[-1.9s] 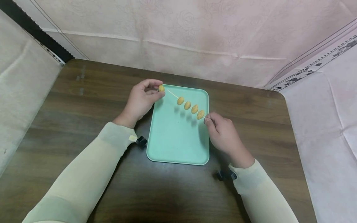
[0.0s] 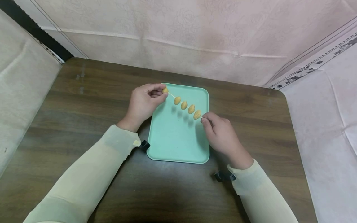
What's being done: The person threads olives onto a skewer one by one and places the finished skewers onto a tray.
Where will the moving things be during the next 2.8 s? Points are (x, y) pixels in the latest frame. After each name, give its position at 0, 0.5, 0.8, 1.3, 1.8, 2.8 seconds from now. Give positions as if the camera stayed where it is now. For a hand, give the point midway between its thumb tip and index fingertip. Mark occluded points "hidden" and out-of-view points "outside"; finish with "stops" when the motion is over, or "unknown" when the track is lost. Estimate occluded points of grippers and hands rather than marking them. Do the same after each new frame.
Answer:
yellow olive: (165, 91) (169, 94) (169, 95) (169, 97) (175, 100) (183, 95)
left hand: (166, 91) (169, 94) (170, 96) (170, 99) (170, 99) (160, 97)
right hand: (201, 121) (197, 121) (197, 121) (193, 127) (195, 133) (188, 133)

